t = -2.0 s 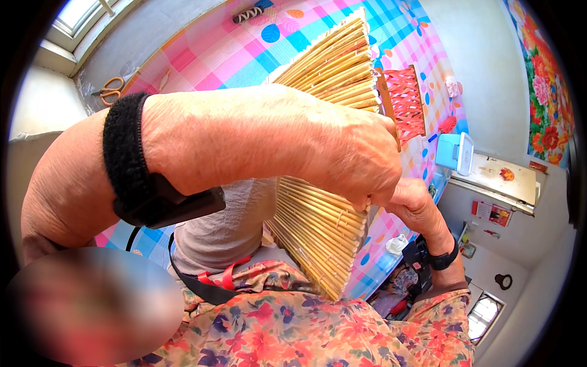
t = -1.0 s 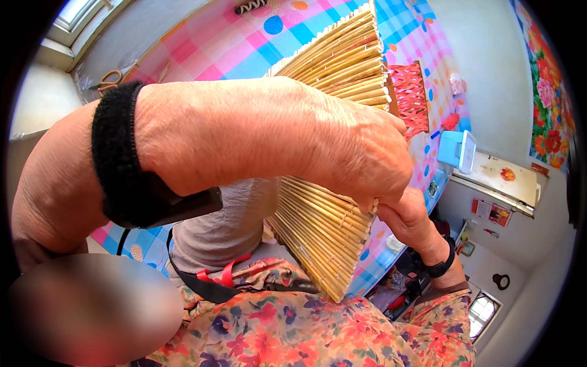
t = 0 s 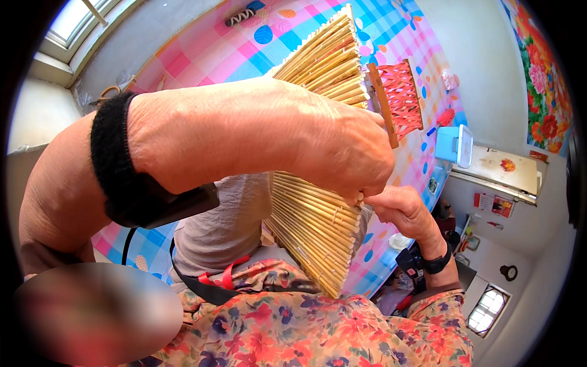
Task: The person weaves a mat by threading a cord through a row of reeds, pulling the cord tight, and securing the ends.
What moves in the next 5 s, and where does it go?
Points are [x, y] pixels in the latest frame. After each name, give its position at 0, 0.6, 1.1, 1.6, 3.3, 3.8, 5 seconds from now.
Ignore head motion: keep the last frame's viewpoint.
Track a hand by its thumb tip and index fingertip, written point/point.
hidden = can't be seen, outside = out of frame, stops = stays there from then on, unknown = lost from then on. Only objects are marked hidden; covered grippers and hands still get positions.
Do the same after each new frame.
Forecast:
left hand: [345, 200]/[344, 189] [342, 201]/[346, 190] [340, 200]/[346, 187] [340, 196]/[347, 186] [348, 203]/[353, 188] [355, 203]/[358, 190] [309, 185]/[314, 172]

